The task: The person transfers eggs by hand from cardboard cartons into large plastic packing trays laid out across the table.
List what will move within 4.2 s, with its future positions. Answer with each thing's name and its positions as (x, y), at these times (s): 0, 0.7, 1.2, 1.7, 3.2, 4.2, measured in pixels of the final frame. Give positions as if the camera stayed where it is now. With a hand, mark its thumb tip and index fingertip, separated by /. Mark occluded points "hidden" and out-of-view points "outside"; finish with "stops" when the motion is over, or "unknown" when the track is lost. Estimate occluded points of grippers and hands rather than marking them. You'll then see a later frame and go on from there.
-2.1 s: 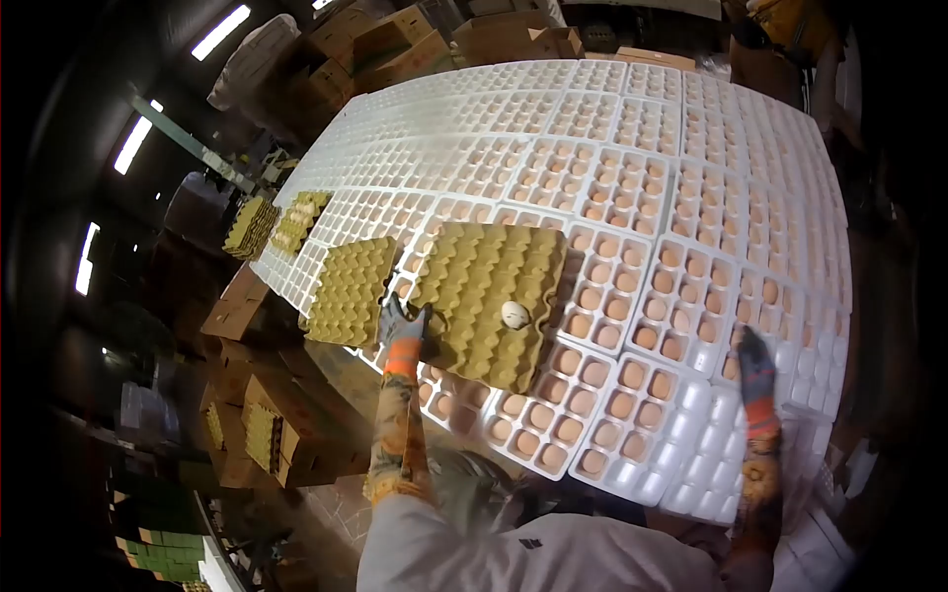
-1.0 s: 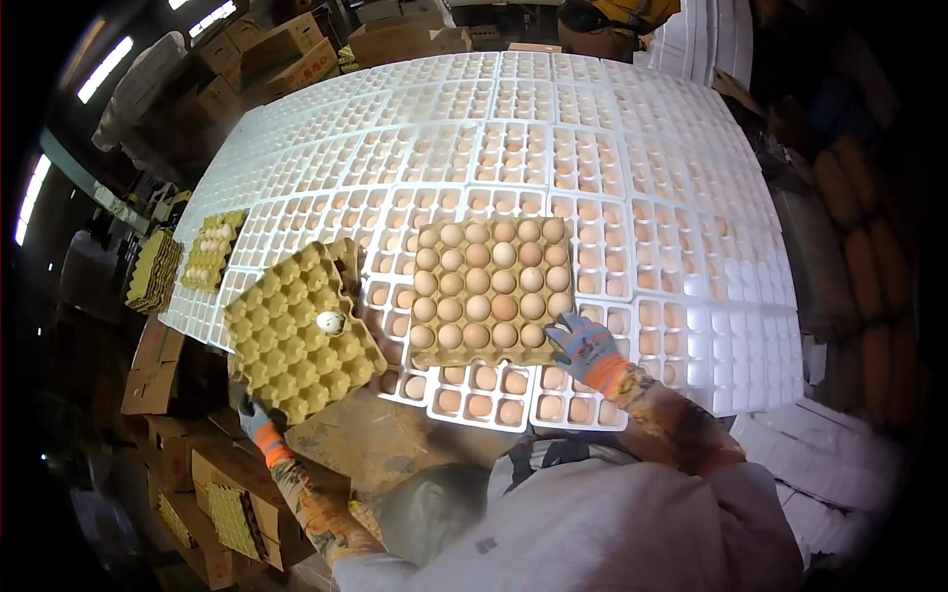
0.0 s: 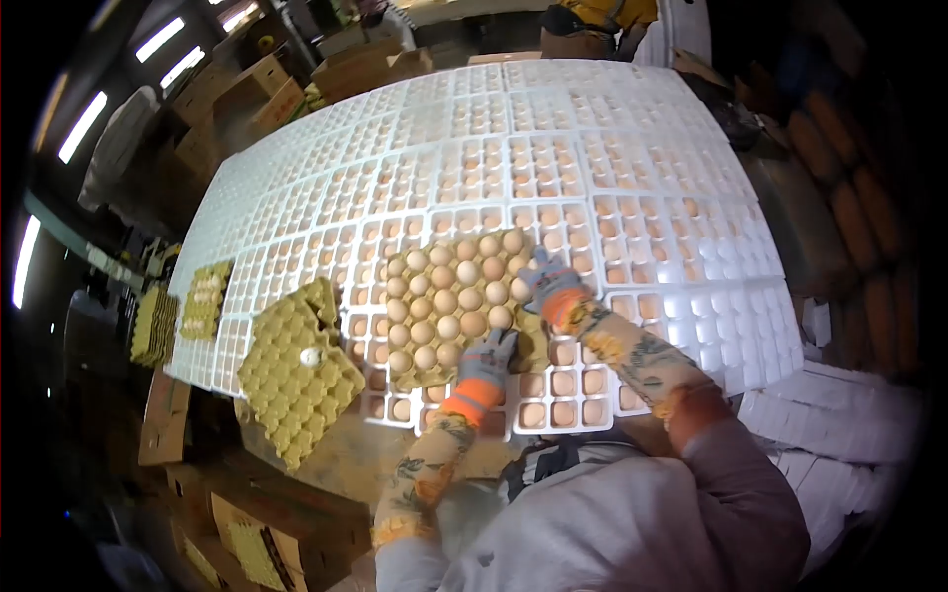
handful of brown eggs: (496, 340) (538, 291) (729, 237) (706, 243) hidden hidden
handful of brown eggs: (523, 287) (757, 257) (757, 223) hidden hidden hidden
handful of brown eggs: hidden hidden hidden hidden (469, 291) (609, 274)
handful of brown eggs: hidden hidden hidden hidden (489, 264) (716, 261)
left hand: (506, 361)/(504, 335) (560, 306)/(549, 278) (735, 244)/(731, 227) (724, 258)/(725, 242) (466, 303)/(459, 278) (608, 288)/(599, 257)
right hand: (525, 299)/(518, 272) (748, 260)/(760, 251) (756, 230)/(754, 221) (701, 213)/(698, 205) (489, 271)/(490, 254) (704, 267)/(719, 253)

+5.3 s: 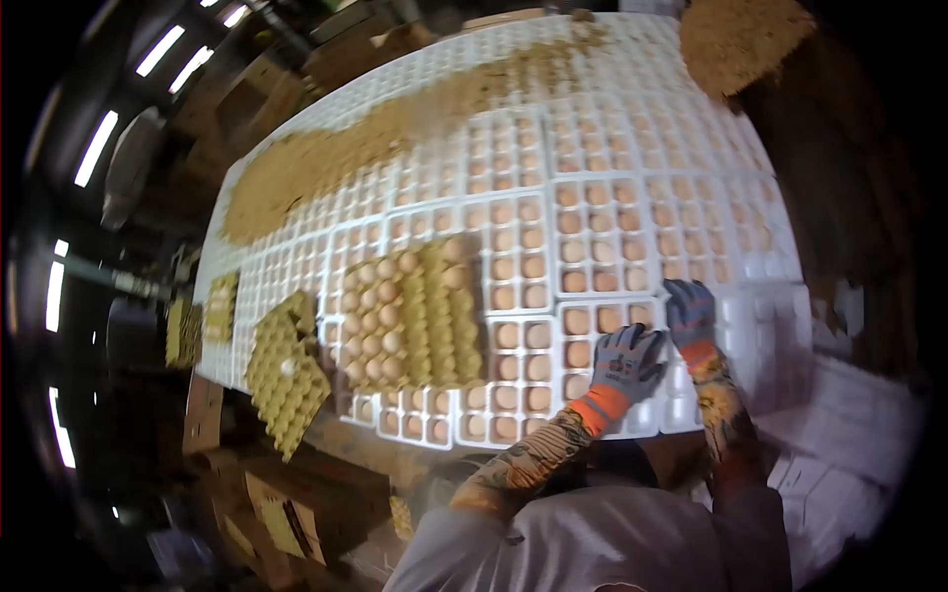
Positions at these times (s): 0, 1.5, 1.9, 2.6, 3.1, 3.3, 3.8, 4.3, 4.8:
handful of brown eggs: hidden (349, 368) (359, 334) (688, 336) (766, 252) (758, 236) hidden hidden hidden
handful of brown eggs: hidden (381, 337) (388, 270) (778, 308) (777, 242) (784, 245) hidden hidden hidden
left hand: (647, 365)/(647, 331) (349, 380)/(341, 348) (369, 360)/(370, 334) (679, 357)/(675, 323) (770, 278)/(773, 252) (767, 250)/(764, 234) (788, 263)/(794, 237) (571, 363)/(554, 338) (382, 324)/(358, 315)
right hand: (672, 303)/(667, 284) (381, 338)/(377, 318) (386, 297)/(386, 284) (774, 318)/(790, 299) (778, 265)/(779, 247) (791, 255)/(789, 242) (781, 270)/(795, 257) (783, 252)/(786, 245) (408, 277)/(400, 255)

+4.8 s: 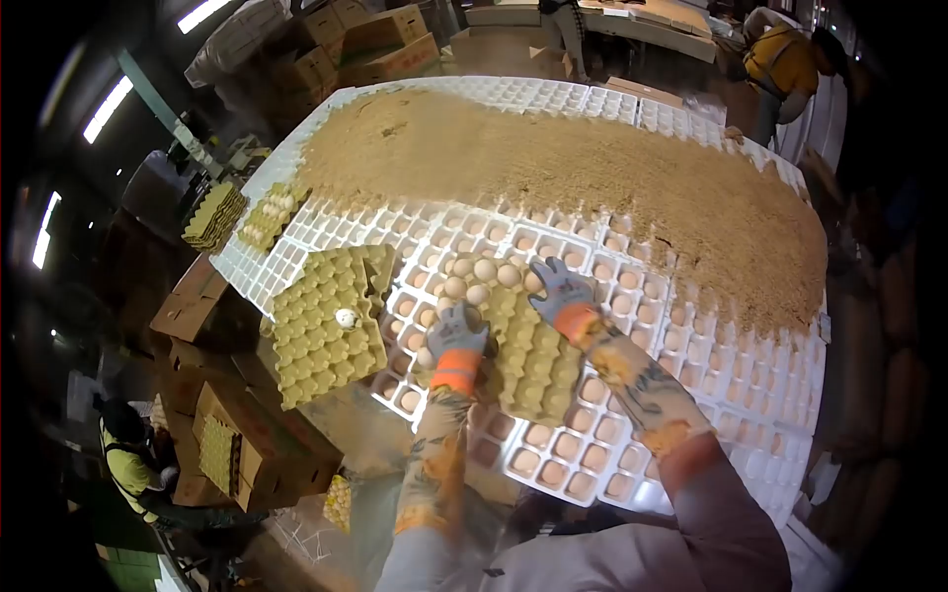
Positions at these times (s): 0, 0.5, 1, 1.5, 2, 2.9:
handful of brown eggs: (449, 311) (462, 279) (478, 270) (483, 260) (753, 432) (789, 464)
handful of brown eggs: (535, 281) (504, 272) (579, 312) (773, 383) (830, 389) hidden
left hand: (485, 326)/(461, 306) (471, 294)/(469, 283) (469, 280)/(480, 256) (488, 275)/(482, 254) (748, 446)/(753, 419) (785, 469)/(791, 458)
right hand: (540, 296)/(543, 272) (506, 273)/(508, 260) (578, 327)/(582, 299) (765, 385)/(772, 383) (822, 395)/(830, 385) (795, 487)/(812, 476)

